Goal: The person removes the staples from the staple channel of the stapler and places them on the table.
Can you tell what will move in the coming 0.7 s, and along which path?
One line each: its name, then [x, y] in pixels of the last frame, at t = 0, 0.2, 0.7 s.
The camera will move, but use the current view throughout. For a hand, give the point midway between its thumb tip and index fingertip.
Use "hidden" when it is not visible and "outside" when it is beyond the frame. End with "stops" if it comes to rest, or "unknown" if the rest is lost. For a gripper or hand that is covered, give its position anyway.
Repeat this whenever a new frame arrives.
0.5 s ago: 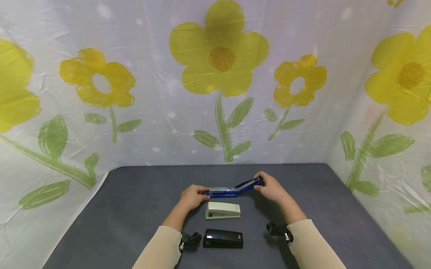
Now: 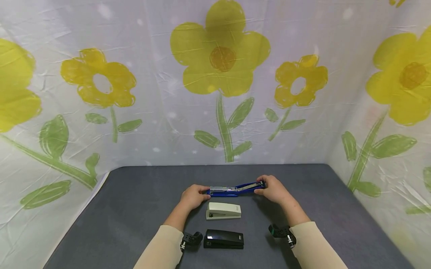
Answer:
right hand: [251, 184] [250, 176] [230, 180]

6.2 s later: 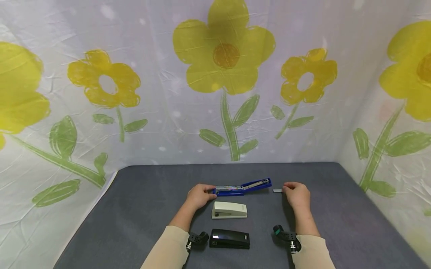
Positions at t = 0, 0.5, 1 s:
right hand: [281, 185] [266, 174] [241, 177]

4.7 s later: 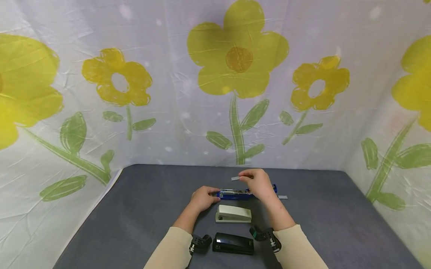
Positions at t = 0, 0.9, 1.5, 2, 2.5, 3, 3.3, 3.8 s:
silver staple strip: [236, 178] [260, 175] [283, 180] [294, 187] [298, 196] stops
right hand: [235, 176] [261, 174] [283, 178] [294, 186] [299, 195] [298, 195] [299, 196] [286, 181]

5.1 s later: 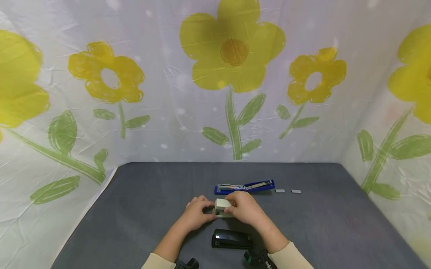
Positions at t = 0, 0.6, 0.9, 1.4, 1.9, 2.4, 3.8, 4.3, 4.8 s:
cream white stapler: [226, 208] [234, 209] [238, 210] [243, 210] stops
right hand: [220, 205] [236, 197] [251, 199] [262, 204] [264, 206] [256, 196] [231, 209] [226, 203] [230, 201]

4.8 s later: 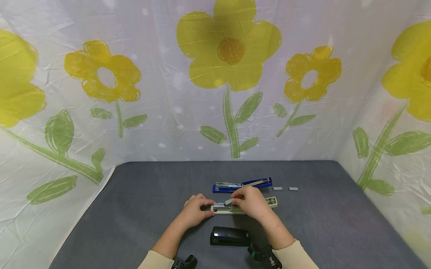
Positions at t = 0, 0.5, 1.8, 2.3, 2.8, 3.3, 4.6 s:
silver staple strip: [229, 201] [239, 191] [278, 193] [288, 197] [284, 204] [282, 208] [282, 209]
right hand: [228, 199] [239, 191] [277, 193] [289, 197] [284, 203] [281, 207] [275, 191]

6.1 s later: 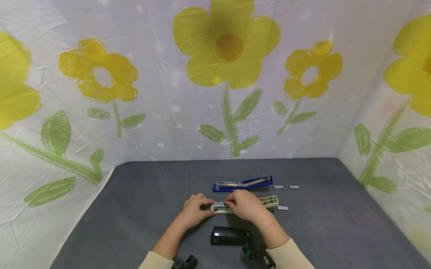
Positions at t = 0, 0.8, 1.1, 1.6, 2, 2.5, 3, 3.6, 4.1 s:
silver staple strip: [220, 204] [219, 204] [217, 204] [217, 204] [220, 200] [230, 190] [248, 183] [271, 181] [287, 187]
right hand: [222, 204] [219, 205] [216, 201] [214, 201] [218, 198] [230, 189] [248, 183] [269, 181] [287, 187]

